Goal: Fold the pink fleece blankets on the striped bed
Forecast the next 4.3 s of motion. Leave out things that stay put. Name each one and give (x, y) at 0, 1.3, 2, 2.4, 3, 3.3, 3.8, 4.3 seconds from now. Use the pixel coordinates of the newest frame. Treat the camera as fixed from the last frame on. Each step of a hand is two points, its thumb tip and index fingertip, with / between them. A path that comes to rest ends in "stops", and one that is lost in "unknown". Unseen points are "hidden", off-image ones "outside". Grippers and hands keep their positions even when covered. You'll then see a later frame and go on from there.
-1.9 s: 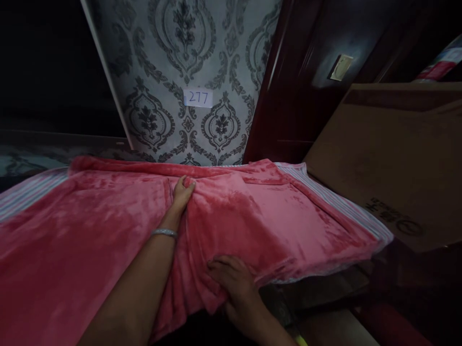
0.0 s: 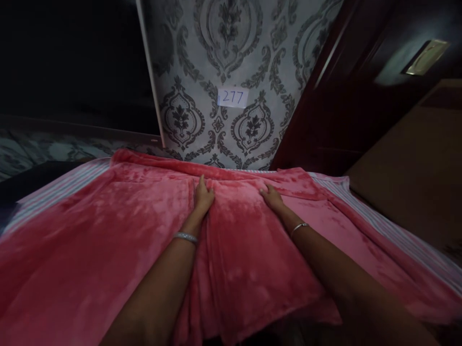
folded pink fleece blanket: (196, 242) (199, 243) (201, 258) (200, 261) (200, 258) (201, 261) (193, 256) (187, 251)
left hand: (213, 191)/(206, 176) (216, 187)/(204, 172) (223, 246)/(216, 210) (222, 255)/(216, 217) (223, 309)/(238, 305) (228, 333)/(238, 326) (208, 269)/(216, 264) (209, 182)/(207, 173)
right hand: (260, 190)/(262, 185) (288, 231)/(293, 239) (289, 237)/(298, 244) (292, 237)/(290, 237) (308, 298)/(296, 275) (321, 290)/(305, 277) (212, 303)/(207, 264) (212, 304)/(207, 261)

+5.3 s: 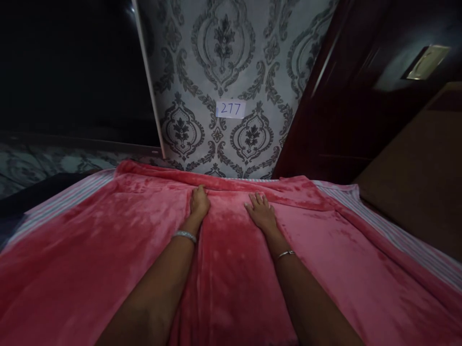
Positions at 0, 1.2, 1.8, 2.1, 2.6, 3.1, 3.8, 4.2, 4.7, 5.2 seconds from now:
left hand: (202, 195)/(204, 188) (230, 204)/(217, 194) (241, 245)/(238, 218) (235, 253)/(234, 227) outside/(237, 331) outside (219, 304)/(221, 270) (181, 244)/(177, 238) (182, 235)/(183, 241) (192, 230)/(189, 214)
right hand: (246, 205)/(250, 196) (249, 201)/(252, 193) (263, 239)/(262, 222) (265, 240)/(264, 222) (266, 240)/(265, 223) outside/(245, 309) (234, 296)/(228, 265) stops

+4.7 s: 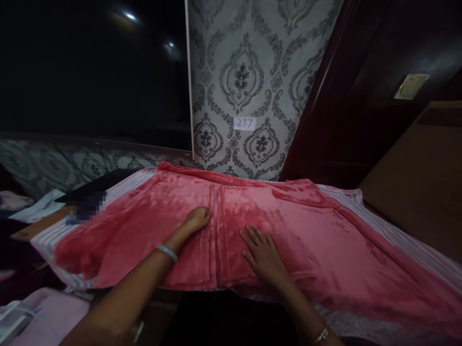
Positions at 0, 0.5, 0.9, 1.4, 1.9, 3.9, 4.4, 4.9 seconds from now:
folded pink fleece blanket: (209, 231) (209, 231) (209, 231) (209, 231) (209, 231) (205, 232) (201, 232) (199, 230)
left hand: (206, 212)/(207, 216) (213, 210)/(211, 199) stops
right hand: (244, 252)/(239, 233) (244, 251)/(240, 234) (231, 202)/(232, 191) (215, 195)/(215, 190) (218, 201)/(220, 191) (205, 241)/(199, 241) (148, 207)/(157, 197) unknown

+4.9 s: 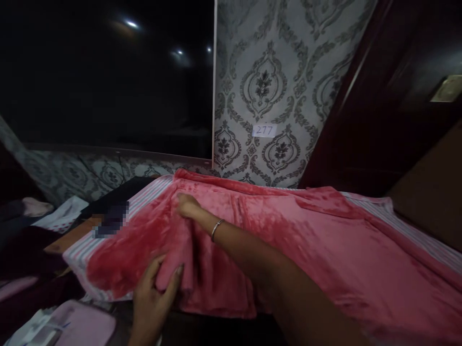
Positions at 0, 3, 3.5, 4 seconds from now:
folded pink fleece blanket: (235, 245) (216, 258) (222, 250) (273, 236)

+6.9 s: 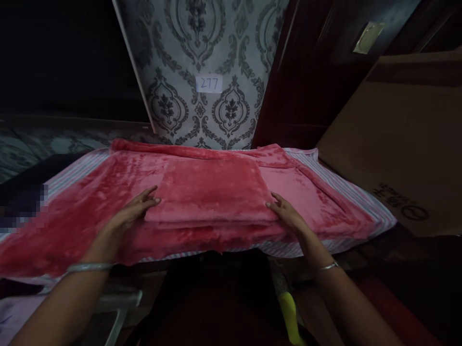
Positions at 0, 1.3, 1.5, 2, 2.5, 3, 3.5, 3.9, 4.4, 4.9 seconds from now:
left hand: (160, 196)/(154, 184) (202, 172)/(197, 166) (201, 171)/(196, 164) (186, 170)/(181, 165) (184, 168)/(181, 164) (216, 214)/(216, 196) (216, 213)/(215, 195) (181, 224)/(187, 205) (166, 224)/(175, 204) (161, 207)/(171, 193)
right hand: (266, 202)/(265, 191) (223, 172)/(225, 166) (224, 173)/(225, 166) (238, 173)/(238, 167) (238, 173)/(239, 166) (222, 208)/(221, 191) (223, 206)/(221, 191) (244, 221)/(241, 204) (256, 224)/(248, 204) (223, 223)/(213, 200)

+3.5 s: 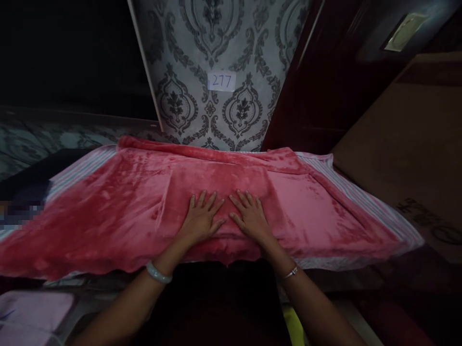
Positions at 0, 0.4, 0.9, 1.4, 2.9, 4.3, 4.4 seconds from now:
left hand: (223, 220)/(223, 201) (186, 231)/(193, 211) (170, 230)/(181, 209) (167, 214)/(177, 198) unknown
right hand: (230, 213)/(229, 197) (253, 232)/(250, 212) (266, 235)/(257, 213) (231, 232)/(221, 207) (266, 144)/(263, 138) (250, 177)/(249, 172) (250, 178)/(249, 173)

